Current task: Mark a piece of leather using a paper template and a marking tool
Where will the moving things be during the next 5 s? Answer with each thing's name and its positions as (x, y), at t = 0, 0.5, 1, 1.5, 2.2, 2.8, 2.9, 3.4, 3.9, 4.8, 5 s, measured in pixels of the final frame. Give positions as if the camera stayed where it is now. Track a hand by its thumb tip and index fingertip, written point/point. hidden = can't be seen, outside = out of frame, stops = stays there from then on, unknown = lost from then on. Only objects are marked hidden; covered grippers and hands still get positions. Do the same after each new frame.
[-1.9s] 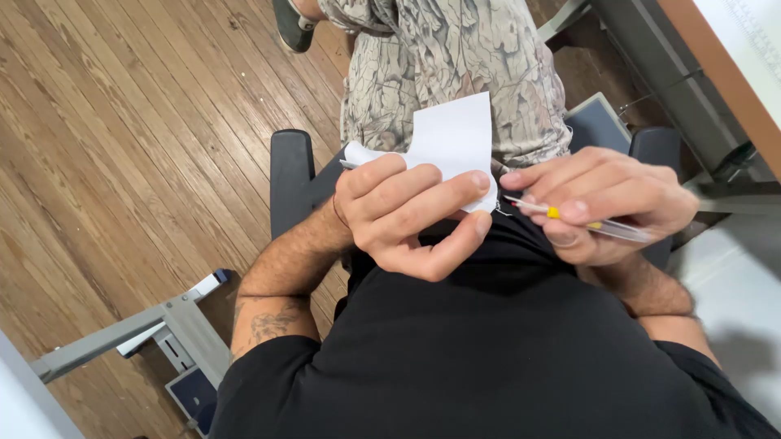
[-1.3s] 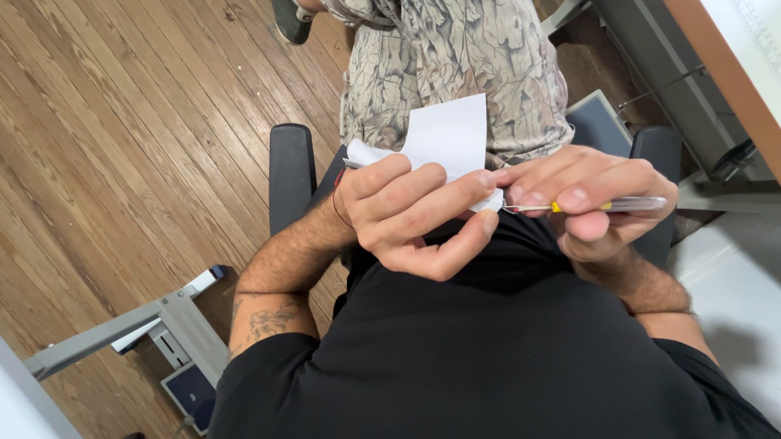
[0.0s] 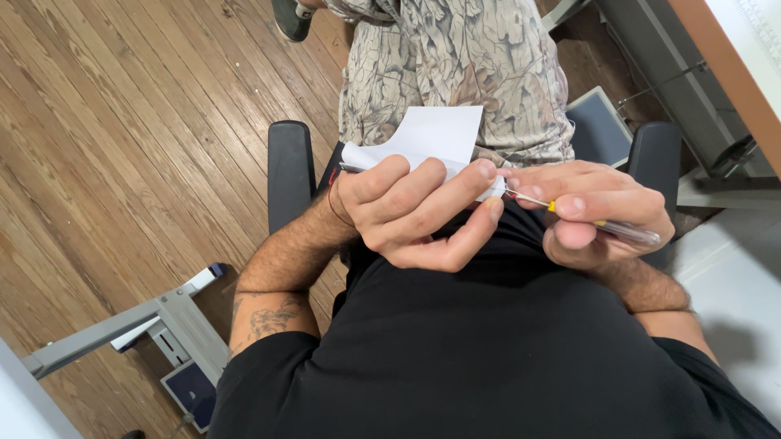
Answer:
stitched black and white leather piece: (433, 141) (435, 140) (433, 141) (434, 141) (458, 100) (499, 133) (498, 139) (506, 161) (545, 157) (549, 148) (504, 159)
yellow seam ripper with clear handle: (582, 217) (584, 211) (573, 201) (563, 190) (615, 147) (596, 155) (597, 152) (611, 137) (644, 175) (628, 229) (602, 212)
left hand: (479, 196)/(491, 204) (482, 201)/(489, 203) (485, 195)/(491, 205) (478, 198)/(487, 208) (460, 156)/(461, 155) (538, 204)/(459, 150) (504, 166)/(485, 153) (482, 154)/(490, 136) (525, 187)/(517, 176) (487, 177)/(490, 174) (472, 227)/(485, 217)
right hand: (580, 237)/(567, 203) (580, 228)/(563, 197) (575, 220)/(556, 192) (565, 207)/(542, 187) (612, 166)/(596, 137) (518, 146)/(566, 153) (518, 139)/(563, 147) (553, 129)/(576, 131) (584, 158)/(609, 175) (529, 205)/(602, 234) (508, 223)/(580, 221)

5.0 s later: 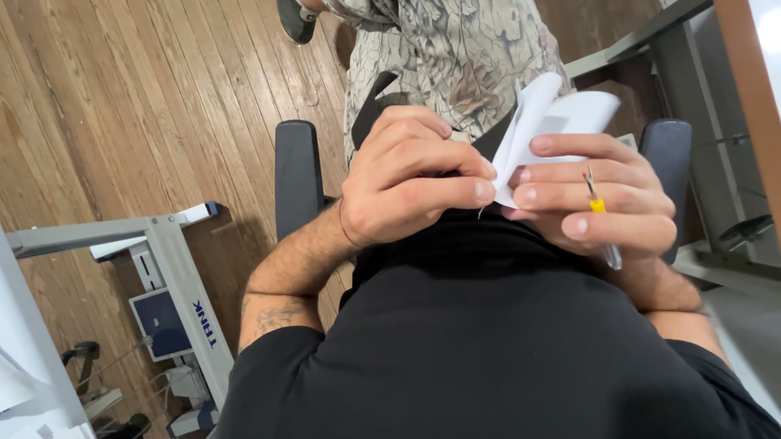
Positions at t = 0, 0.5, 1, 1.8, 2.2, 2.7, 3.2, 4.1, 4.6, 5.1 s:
stitched black and white leather piece: (522, 134) (512, 131) (529, 84) (534, 103) (528, 101) (529, 109) (531, 111) (534, 118) (532, 121) (533, 106)
yellow seam ripper with clear handle: (602, 216) (557, 209) (508, 174) (631, 303) (562, 283) (574, 279) (581, 274) (589, 273) (592, 261) (739, 169)
left hand: (471, 189)/(487, 184) (487, 159)/(488, 163) (467, 144)/(454, 135) (511, 181)/(535, 160) (508, 196)/(537, 173) (541, 202)/(563, 179) (548, 208)/(570, 179) (551, 206)/(569, 180) (554, 216)/(569, 180) (539, 146)/(544, 139)
right hand: (506, 208)/(577, 218) (484, 190)/(535, 212) (475, 175)/(471, 167) (596, 318)/(623, 253) (516, 279)/(563, 245) (532, 293)/(570, 246) (544, 285)/(573, 239) (560, 285)/(579, 240) (561, 280)/(578, 242) (728, 189)/(720, 150)

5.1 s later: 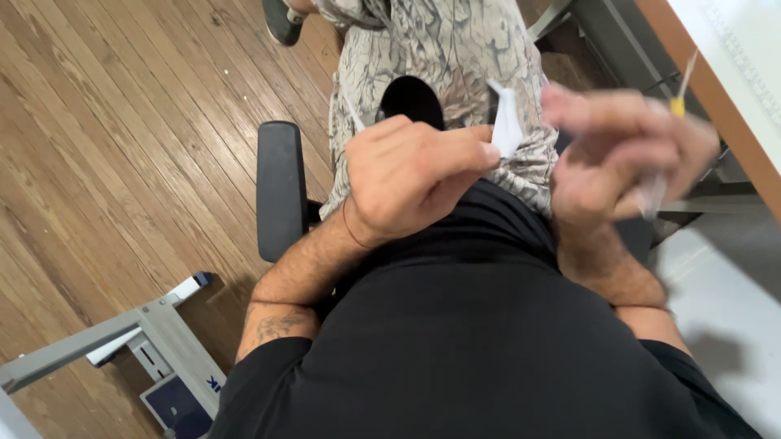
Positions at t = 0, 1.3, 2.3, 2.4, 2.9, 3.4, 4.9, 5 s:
stitched black and white leather piece: (470, 122) (483, 165) (469, 120) (462, 114) (444, 129) (449, 134) (446, 144) (445, 144)
yellow seam ripper with clear handle: (671, 128) (573, 67) (617, 88) (599, 90) (644, 77) (549, 117) (540, 137) (537, 139)
left hand: (487, 156)/(490, 149) (465, 120)/(468, 130) (471, 184)/(462, 130) (455, 142)/(451, 115) (456, 115)/(445, 98) (470, 142)/(460, 124) (475, 163)/(468, 146) (475, 164)/(470, 148)
right hand: (668, 150)/(649, 115) (514, 112)/(557, 96) (566, 68)/(594, 88) (547, 76)/(574, 102) (620, 87)/(685, 53) (526, 124)/(554, 107) (524, 148)/(549, 123) (520, 150)/(544, 127)

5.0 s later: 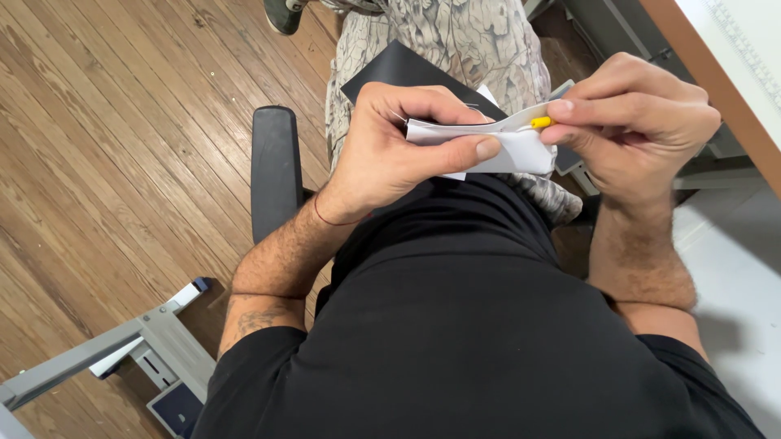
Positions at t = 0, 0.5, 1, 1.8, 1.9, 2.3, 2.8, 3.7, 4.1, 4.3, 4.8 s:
yellow seam ripper with clear handle: (552, 119) (540, 128) (531, 130) (525, 130) (523, 130) (524, 119) (519, 119) (513, 120) (514, 123) (519, 124) (510, 128)
left hand: (494, 146)/(487, 131) (495, 149)/(491, 133) (498, 150)/(492, 133) (497, 147)/(492, 128) (497, 147)/(496, 124) (497, 138)/(494, 112) (485, 133)/(487, 122) (480, 135)/(469, 126) (475, 143)/(462, 129) (470, 135)/(452, 138) (480, 148)/(467, 106)
right hand: (534, 132)/(558, 106) (519, 139)/(543, 118) (511, 138)/(535, 120) (511, 134)/(528, 121) (510, 133)/(526, 121) (511, 126)/(528, 111) (508, 126)/(523, 112) (501, 127)/(515, 111) (499, 129)/(516, 116) (502, 128)/(522, 120) (500, 132)/(512, 118)

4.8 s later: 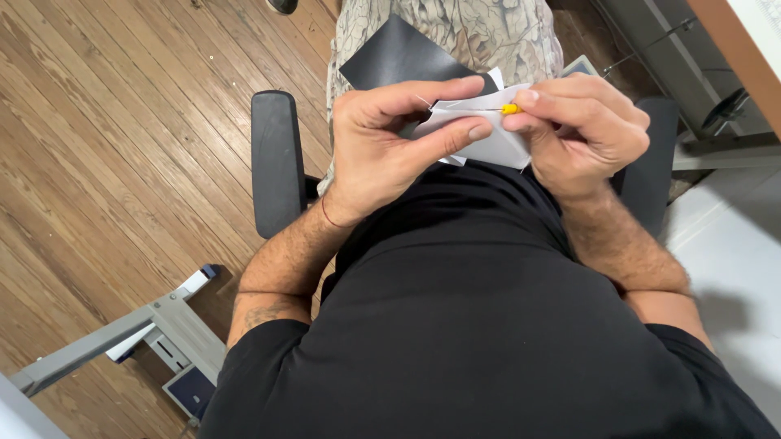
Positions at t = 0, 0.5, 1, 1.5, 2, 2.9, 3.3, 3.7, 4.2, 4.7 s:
stitched black and white leather piece: (466, 110) (463, 111) (460, 105) (457, 112) (453, 103) (454, 108) (466, 104) (461, 102) (465, 87) (466, 87)
yellow seam ripper with clear handle: (519, 109) (511, 111) (508, 102) (499, 112) (500, 102) (529, 79) (529, 9) (513, 33) (525, 15) (540, 3)
left hand: (487, 131)/(472, 85) (489, 130)/(476, 81) (473, 115)/(441, 140) (481, 132)/(477, 108) (468, 117)/(461, 106) (477, 115)/(444, 137) (467, 112)/(467, 105) (467, 87)/(448, 100) (408, 46)/(401, 1) (362, 29)/(394, 54)
right hand: (507, 113)/(521, 98) (500, 115)/(511, 104) (500, 108)/(508, 94) (487, 117)/(502, 103) (504, 107)/(511, 90) (531, 91)/(534, 66) (519, 65)/(508, 23) (482, 73)/(518, 45) (500, 46)/(534, 36) (509, 46)/(546, 25)

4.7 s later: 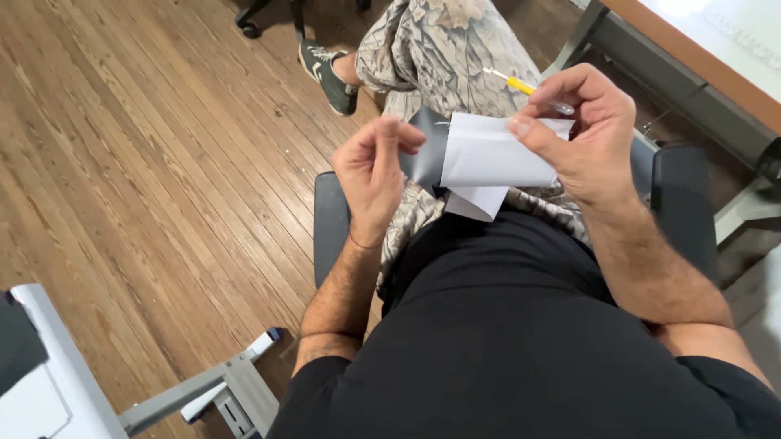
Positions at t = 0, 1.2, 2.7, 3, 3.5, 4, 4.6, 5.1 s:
stitched black and white leather piece: (478, 155) (480, 151) (477, 123) (455, 91) (505, 45) (453, 44) (444, 47) (449, 11)
yellow seam ripper with clear handle: (527, 89) (513, 86) hidden hidden outside outside outside outside
left hand: (390, 123)/(417, 137) (458, 132)/(452, 141) (457, 65)/(456, 79) outside/(451, 17) outside (429, 15)/(436, 25) (439, 11)/(441, 19) outside/(437, 2)
right hand: (508, 121)/(536, 103) (489, 137)/(513, 95) unknown

